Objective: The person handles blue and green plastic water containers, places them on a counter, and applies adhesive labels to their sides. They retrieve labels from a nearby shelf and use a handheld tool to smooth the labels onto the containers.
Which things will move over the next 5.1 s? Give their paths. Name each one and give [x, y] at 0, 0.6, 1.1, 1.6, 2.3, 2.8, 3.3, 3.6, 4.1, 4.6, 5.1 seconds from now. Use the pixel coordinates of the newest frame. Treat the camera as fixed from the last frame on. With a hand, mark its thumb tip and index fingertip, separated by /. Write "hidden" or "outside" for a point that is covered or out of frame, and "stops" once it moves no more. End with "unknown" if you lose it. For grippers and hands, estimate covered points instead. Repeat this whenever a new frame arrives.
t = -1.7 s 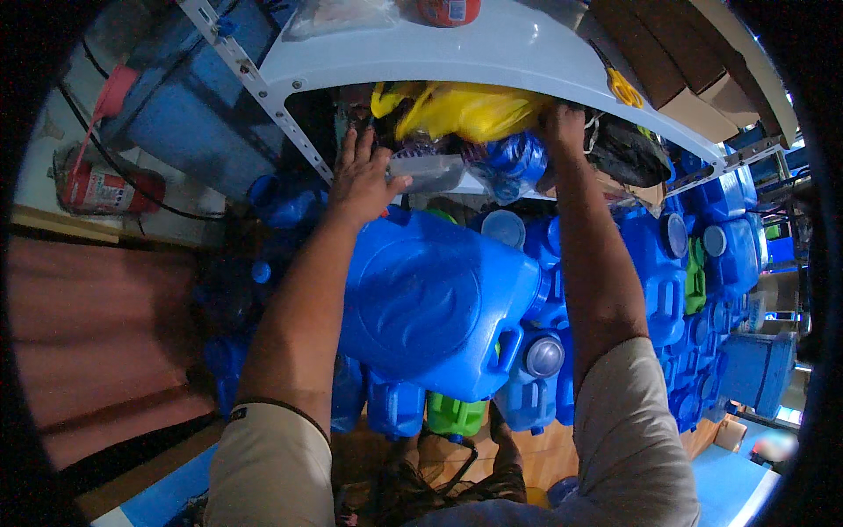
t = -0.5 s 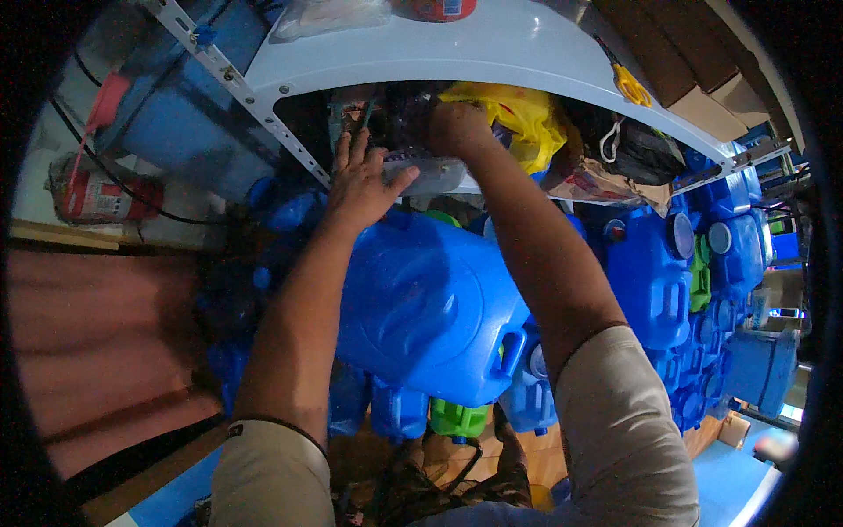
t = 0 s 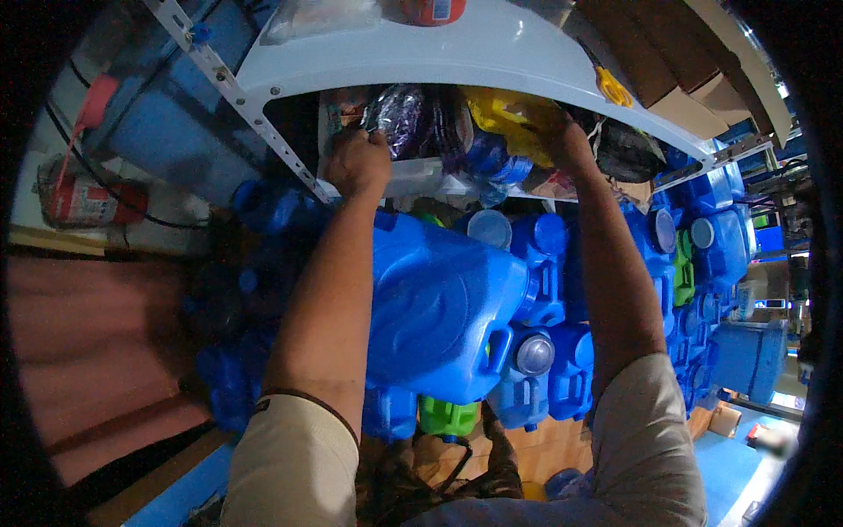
crinkled clear plastic bag of labels: [402, 116] [374, 117] [378, 114] [377, 119] [378, 116] [379, 115] [388, 114] stops
bundle of purple printed label strips: hidden hidden hidden hidden hidden hidden [469, 158] [464, 175] [449, 221] [469, 265] [436, 311]
bundle of dark striped label strips: hidden hidden hidden hidden hidden hidden hidden hidden hidden [391, 258] [409, 295]
left hand: [367, 139]/[353, 146] [355, 137]/[347, 148] [363, 132]/[357, 143] [365, 134]/[358, 142] [367, 133]/[358, 141] [368, 136]/[361, 138] [371, 132]/[343, 127] [373, 146]/[337, 131] [432, 171]/[431, 173] [388, 232]/[411, 230] [423, 276]/[430, 279]
right hand: [523, 120]/[525, 104] [399, 117]/[404, 106] [416, 142]/[421, 128] [426, 113]/[422, 99] [419, 123]/[422, 115] [426, 116]/[422, 104] [481, 179]/[476, 145] [473, 207]/[469, 170] [454, 252]/[450, 212] [482, 248]/[455, 239] [435, 284]/[429, 262]

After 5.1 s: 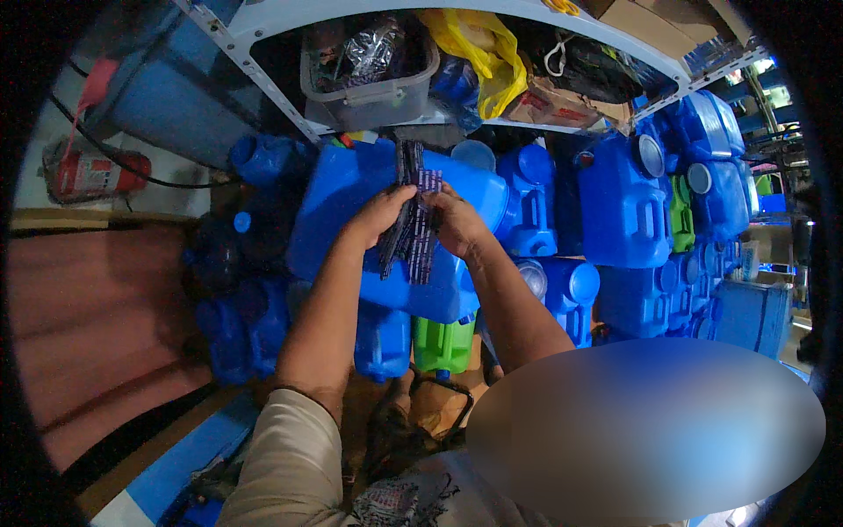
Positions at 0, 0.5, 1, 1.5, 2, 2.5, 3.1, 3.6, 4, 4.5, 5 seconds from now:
bundle of purple printed label strips: [424, 224] [444, 223] [456, 228] [496, 255] [552, 308] [613, 344] [679, 363] [687, 385] [704, 410] [718, 451] [717, 463]
bundle of purple printed label strips: hidden hidden hidden hidden hidden hidden hidden [683, 386] [699, 402] [706, 427] [713, 436]
bundle of dark striped label strips: [398, 208] [380, 195] [400, 83] hidden hidden hidden hidden hidden hidden hidden hidden
left hand: [411, 188]/[419, 195] [391, 184]/[407, 190] [414, 65]/[403, 70] [419, 88]/[401, 70] [536, 259]/[540, 262] [613, 296]/[585, 271] [687, 370]/[685, 355] [695, 382]/[698, 380] [712, 394]/[715, 387] [721, 418]/[719, 416] [719, 441]/[715, 441]
right hand: [421, 195]/[418, 178] [450, 190]/[432, 195] [438, 206]/[437, 207] [488, 248]/[478, 234] [609, 263]/[534, 263] [642, 315]/[603, 291] [666, 367]/[691, 344] [684, 394]/[703, 377] [705, 417]/[713, 399] [728, 442]/[729, 430] [720, 453]/[725, 446]

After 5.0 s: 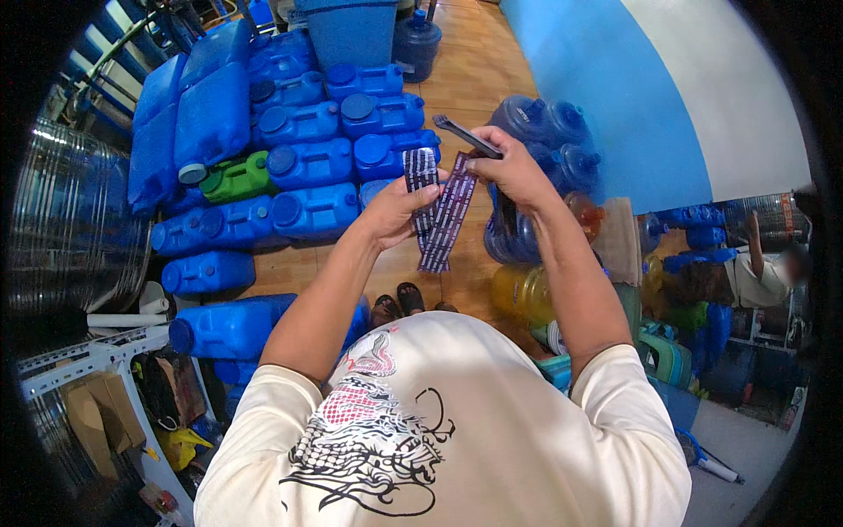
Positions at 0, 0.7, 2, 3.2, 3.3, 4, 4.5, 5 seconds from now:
bundle of purple printed label strips: [490, 165] [572, 153] [570, 59] outside outside outside outside outside
bundle of purple printed label strips: [425, 204] [495, 176] [522, 82] [511, 3] outside outside outside outside
left hand: [438, 187]/[446, 177] [496, 142]/[508, 145] [514, 55]/[526, 61] outside outside outside outside outside
right hand: [468, 168]/[464, 144] [562, 163]/[555, 141] [565, 61]/[559, 54] outside outside outside outside outside

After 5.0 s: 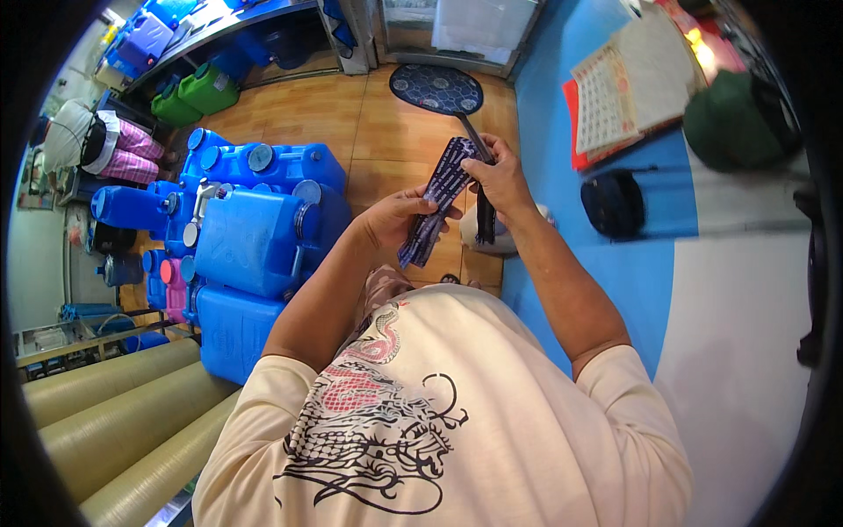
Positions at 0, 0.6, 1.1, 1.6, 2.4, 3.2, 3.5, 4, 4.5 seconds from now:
bundle of purple printed label strips: [483, 169] [405, 18] outside outside outside outside outside outside outside
bundle of purple printed label strips: [436, 202] [379, 51] [338, 5] [287, 18] [254, 7] outside outside outside outside
left hand: [434, 203]/[452, 192] [379, 43]/[390, 44] [335, 2]/outside [302, 1]/[310, 1] [260, 1]/[268, 4] outside outside outside outside
right hand: [464, 163]/[471, 144] [395, 24]/[399, 17] outside outside outside outside outside outside [304, 9]/[308, 12]

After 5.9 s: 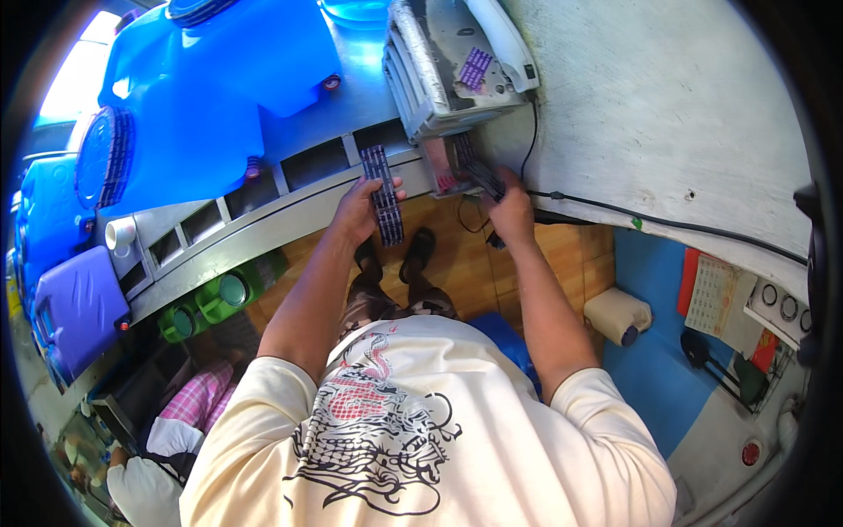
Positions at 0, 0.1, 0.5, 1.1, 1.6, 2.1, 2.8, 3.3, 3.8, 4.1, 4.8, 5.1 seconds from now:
bundle of purple printed label strips: [487, 187] [477, 192] [355, 155] [346, 150] stops
bundle of purple printed label strips: [383, 195] [371, 200] [316, 222] [330, 187] [355, 189] [358, 188] [392, 197] [475, 158] [466, 152] [467, 154] [476, 162] [475, 163]
small clear plastic wrapper: hidden hidden hidden hidden hidden hidden hidden [331, 200] [309, 203] [311, 207] [316, 204] [319, 205]
left hand: [377, 182]/[384, 174] [361, 186]/[371, 180] [302, 206]/[319, 200] [321, 185]/[334, 174] [358, 185]/[352, 174] [363, 184]/[357, 172] [391, 187]/[381, 179] [331, 189]/[331, 191] [300, 192]/[309, 195] [307, 196]/[310, 197] [316, 191]/[314, 188] [322, 191]/[324, 184]
right hand: [483, 195]/[499, 169] [467, 200]/[483, 175] [349, 155]/[368, 129] [347, 215]/[357, 196] [381, 222]/[387, 201] [387, 222]/[389, 203] [422, 225]/[426, 222] [488, 158]/[489, 161] [472, 151]/[475, 144] [472, 152]/[473, 141] [490, 161]/[494, 155] [497, 155]/[494, 150]

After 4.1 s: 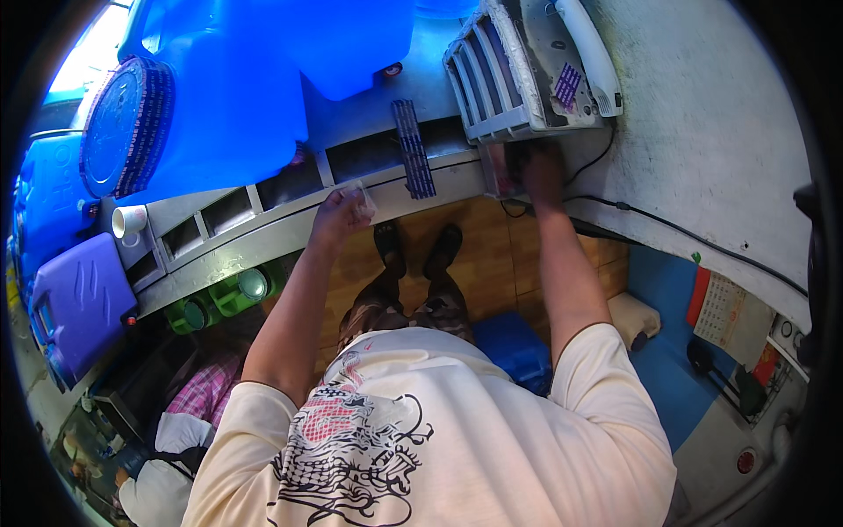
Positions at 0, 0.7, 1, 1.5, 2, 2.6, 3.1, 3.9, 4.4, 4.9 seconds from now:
bundle of purple printed label strips: [414, 149] [414, 149] [414, 149] [414, 149] [414, 149] [414, 149] [409, 143] [414, 168] [434, 183] [452, 198]
bundle of purple printed label strips: [522, 161] [529, 169] [530, 171] [534, 176] [529, 178] [519, 160] [527, 169] stops
small clear plastic wrapper: [358, 203] [367, 201] [368, 202] [393, 200] [409, 202] [382, 198] [361, 203] hidden hidden hidden
left hand: [356, 191]/[357, 191] [368, 186]/[364, 182] [374, 187]/[374, 178] [405, 188]/[403, 180] [422, 193]/[419, 186] [381, 178]/[381, 176] [359, 178]/[359, 179] [400, 154]/[396, 158] [422, 156]/[421, 152] [423, 150]/[422, 149]
right hand: [526, 159]/[528, 148] [543, 169]/[546, 164] [552, 165]/[548, 160] [552, 194]/[548, 188] [541, 204]/[539, 200] [510, 173]/[514, 166] [398, 164]/[421, 146] [415, 175]/[419, 172] [430, 194]/[429, 183] [450, 209]/[448, 195]

